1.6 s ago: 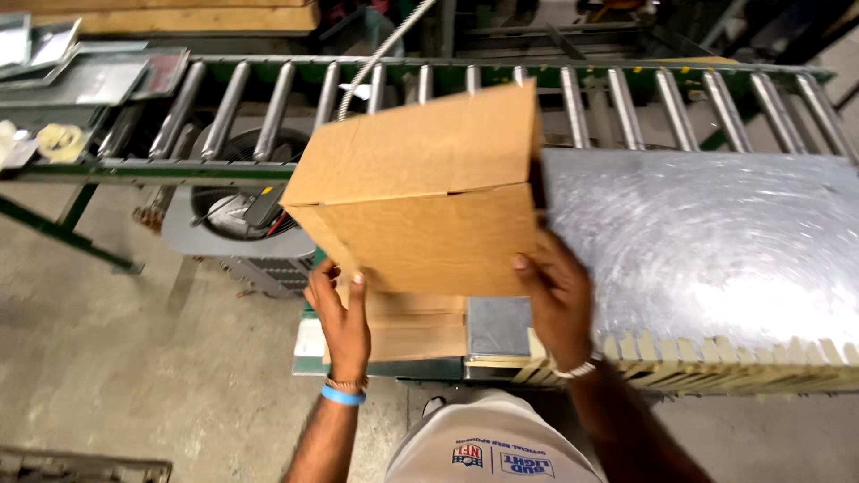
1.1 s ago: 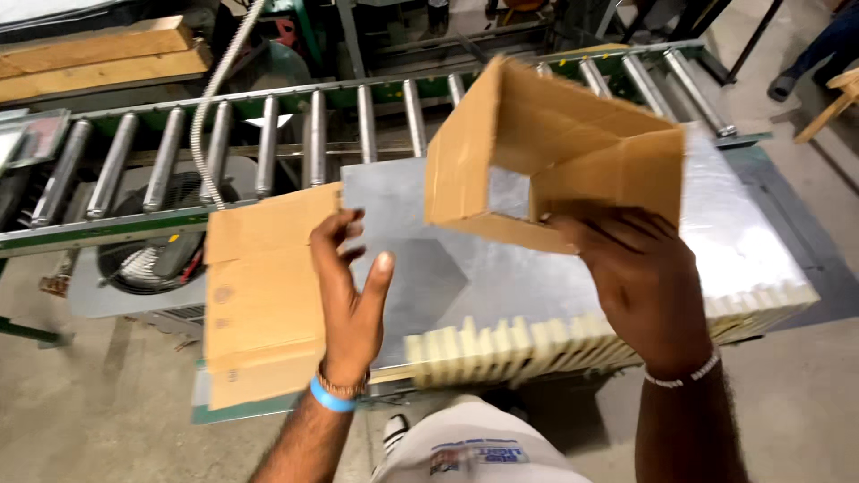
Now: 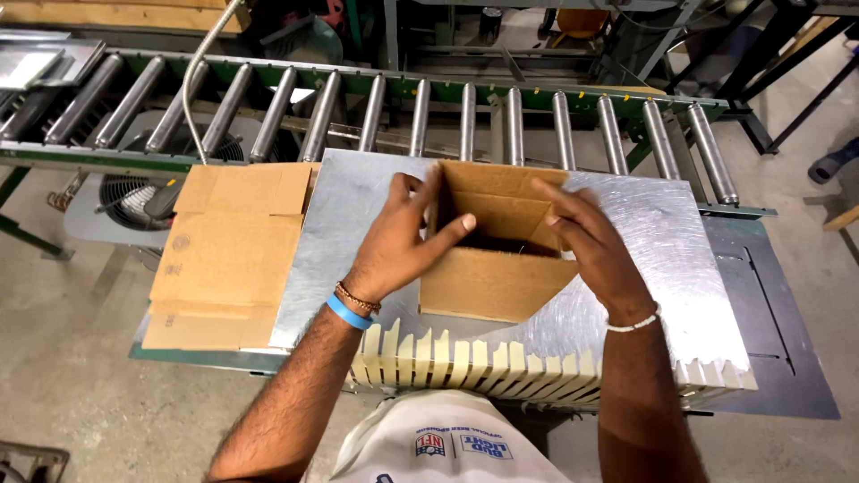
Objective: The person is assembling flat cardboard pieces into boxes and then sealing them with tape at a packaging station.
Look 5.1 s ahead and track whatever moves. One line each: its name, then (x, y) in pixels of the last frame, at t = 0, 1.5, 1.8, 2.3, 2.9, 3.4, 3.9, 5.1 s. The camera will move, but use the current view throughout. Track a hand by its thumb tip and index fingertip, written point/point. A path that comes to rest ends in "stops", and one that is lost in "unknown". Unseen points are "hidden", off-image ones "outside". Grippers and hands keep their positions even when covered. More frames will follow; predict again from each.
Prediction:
brown cardboard box: (497, 241) (485, 247) (488, 248) (493, 243) (484, 246) (483, 248) (484, 249) (479, 262)
strip of masking tape: hidden hidden hidden hidden (339, 353) (340, 356) (332, 393) (493, 246)
left hand: (472, 222)/(437, 176) (475, 292)/(464, 221) (479, 293)/(467, 224) (468, 287)/(464, 217) (331, 331)/(334, 309) (337, 326)/(335, 324) (304, 405)/(310, 406) (487, 209)/(474, 196)
right hand: (553, 223)/(537, 180) (547, 239)/(545, 204) (575, 266)/(576, 245) (475, 236)/(473, 205) (474, 239)/(472, 209) (480, 236)/(476, 208) (481, 236)/(478, 211) (527, 207)/(483, 217)

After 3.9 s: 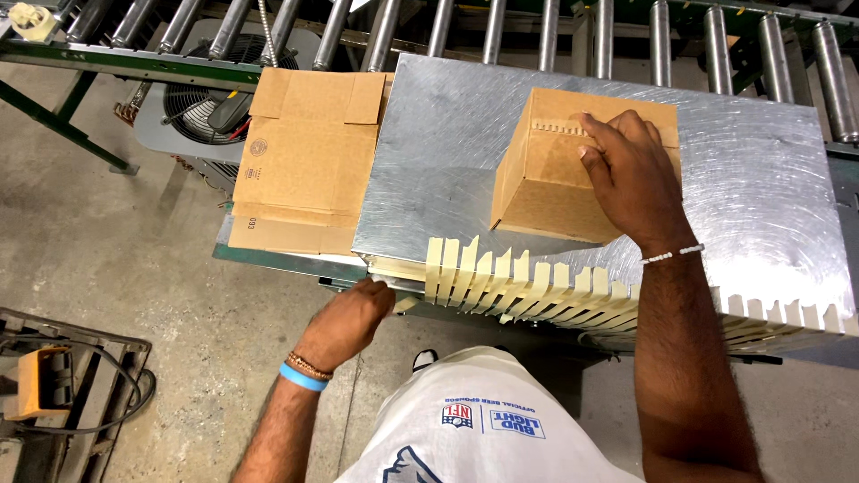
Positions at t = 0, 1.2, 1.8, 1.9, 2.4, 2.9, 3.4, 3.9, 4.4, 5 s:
strip of masking tape: (405, 303) (629, 144) (590, 116) (588, 124) (589, 133) (597, 133) (608, 127) (618, 132) (610, 134) (602, 139)
left hand: (380, 312)/(385, 313) (630, 101)/(617, 85) (518, 71)/(503, 76) (496, 87)/(485, 95) (493, 124)/(480, 131) (505, 131)/(493, 138) (549, 134)/(536, 85) (548, 155)/(556, 105) (542, 155)/(550, 107) (539, 158)/(547, 109)
right hand: (585, 149)/(583, 121) (666, 106)/(601, 122) (637, 135)/(621, 139) (642, 137)/(625, 132) (654, 130)/(651, 130) (657, 128)/(668, 138) (658, 120)/(669, 135) (688, 143)/(698, 158) (679, 149)/(695, 164) (663, 152)/(682, 166)

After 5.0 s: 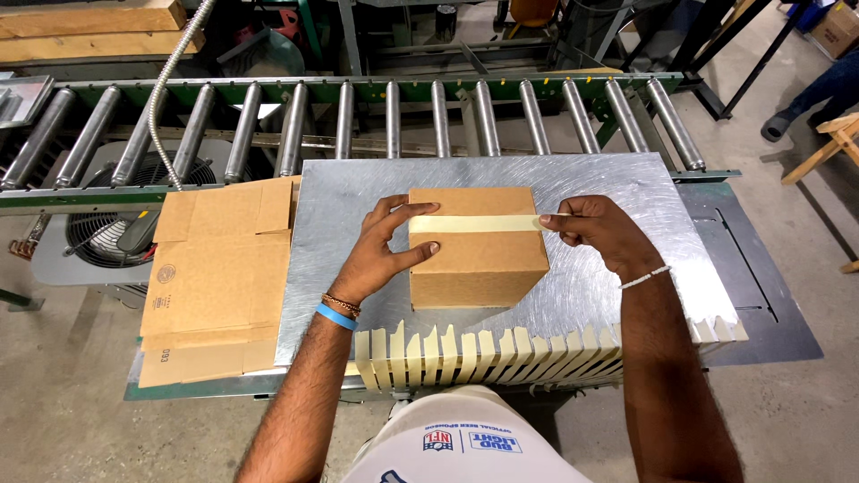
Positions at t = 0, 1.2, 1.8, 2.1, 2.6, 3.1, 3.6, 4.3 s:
brown cardboard box: (476, 246) (474, 246) (474, 250) (475, 251) (479, 249) (475, 250) (475, 210) (462, 242)
left hand: (436, 252)/(434, 208) (512, 284)/(471, 220) (463, 277)/(421, 222) (461, 278)/(421, 223) (466, 275)/(425, 222) (435, 252)/(395, 213) (335, 251)/(395, 264) (419, 262)/(389, 222)
right hand: (543, 222)/(562, 232) (531, 227)/(546, 241) (533, 230)/(508, 246) (520, 264)/(512, 270) (538, 225)/(523, 231) (558, 229)/(538, 231) (612, 243)/(561, 232) (513, 237)/(506, 215)

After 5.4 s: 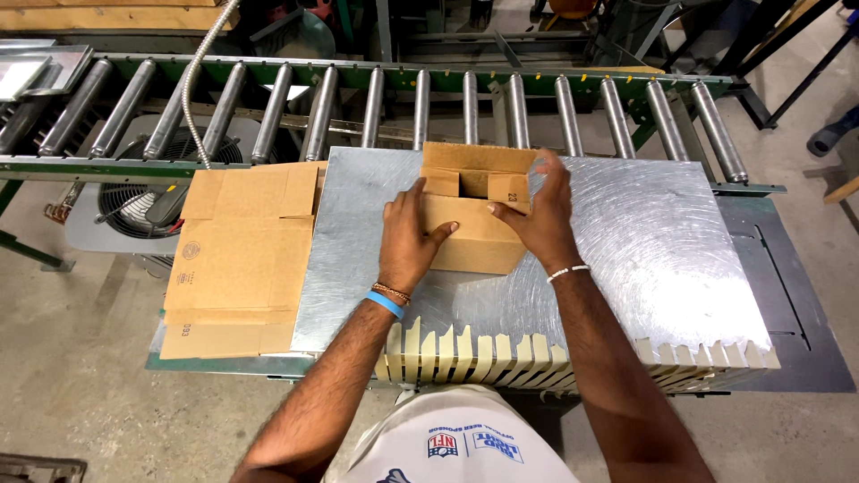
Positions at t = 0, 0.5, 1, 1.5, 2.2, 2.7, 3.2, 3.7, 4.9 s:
strip of masking tape: (380, 366) (380, 366) (380, 366) (380, 366) (383, 370) (367, 428) outside (480, 308) (469, 232)
left hand: (455, 228)/(423, 178) (455, 231)/(439, 198) (453, 229)/(436, 201) (376, 318)/(371, 305) (373, 330)/(372, 329) (357, 436)/(362, 441) (359, 427)/(362, 421) (489, 285)/(489, 247) (496, 240)/(473, 199)
right hand: (490, 209)/(544, 148) (492, 212)/(496, 191) (485, 212)/(475, 194) (474, 211)/(474, 190) (478, 209)/(477, 191) (484, 209)/(481, 189) (484, 211)/(479, 190) (479, 224)/(470, 191) (483, 185)/(478, 188)

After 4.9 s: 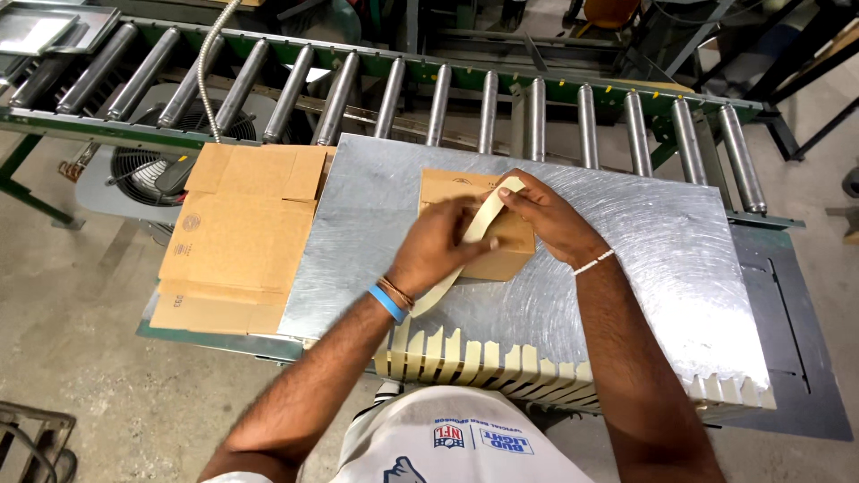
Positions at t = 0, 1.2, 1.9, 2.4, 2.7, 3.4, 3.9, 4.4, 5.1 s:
strip of masking tape: (470, 239) (462, 191) (463, 190) (470, 199) (470, 202) (476, 205) (480, 208) (497, 196) (495, 211)
left hand: (498, 249)/(480, 204) (402, 210)/(397, 201) (405, 195)/(395, 185) (411, 195)/(406, 194) (418, 199)/(412, 200) (418, 206)/(414, 215) (409, 200)/(410, 195) (452, 230)/(446, 193) (452, 236)/(445, 197)
right hand: (492, 192)/(486, 194) (516, 189)/(538, 177) (517, 191)/(541, 178) (529, 196)/(548, 183) (529, 197)/(550, 183) (529, 199)/(549, 183) (527, 201)/(546, 185) (571, 179)/(572, 190) (569, 212)/(575, 223)

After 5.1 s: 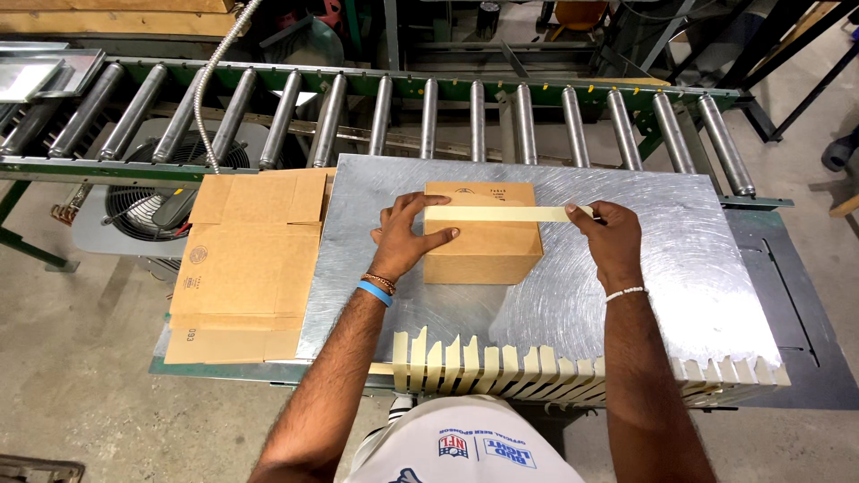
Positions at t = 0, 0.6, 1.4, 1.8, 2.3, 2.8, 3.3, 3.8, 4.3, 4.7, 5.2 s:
brown cardboard box: (481, 233) (480, 233) (480, 233) (483, 232) (483, 230) (482, 231) (478, 226) (473, 225) (455, 218) stops
strip of masking tape: (499, 213) (487, 216) (472, 215) (494, 217) (489, 215) (487, 215) (481, 210) (476, 209) (450, 199) (442, 197) (439, 199)
left hand: (458, 241)/(447, 204) (457, 239)/(447, 202) (558, 266)/(538, 217) (490, 243)/(459, 204) (467, 240)/(437, 201) (466, 239)/(439, 201) (454, 238)/(432, 199) (444, 237)/(431, 197) (403, 237)/(397, 201) (397, 237)/(391, 203) (394, 238)/(394, 202)
right hand: (568, 208)/(575, 218) (544, 219)/(548, 228) (534, 224)/(533, 235) (537, 224)/(536, 236) (532, 228)/(531, 244) (532, 248)/(524, 251) (531, 229)/(526, 240) (523, 232)/(519, 243) (507, 209)/(497, 234) (520, 202)/(496, 233) (504, 244)/(545, 170)

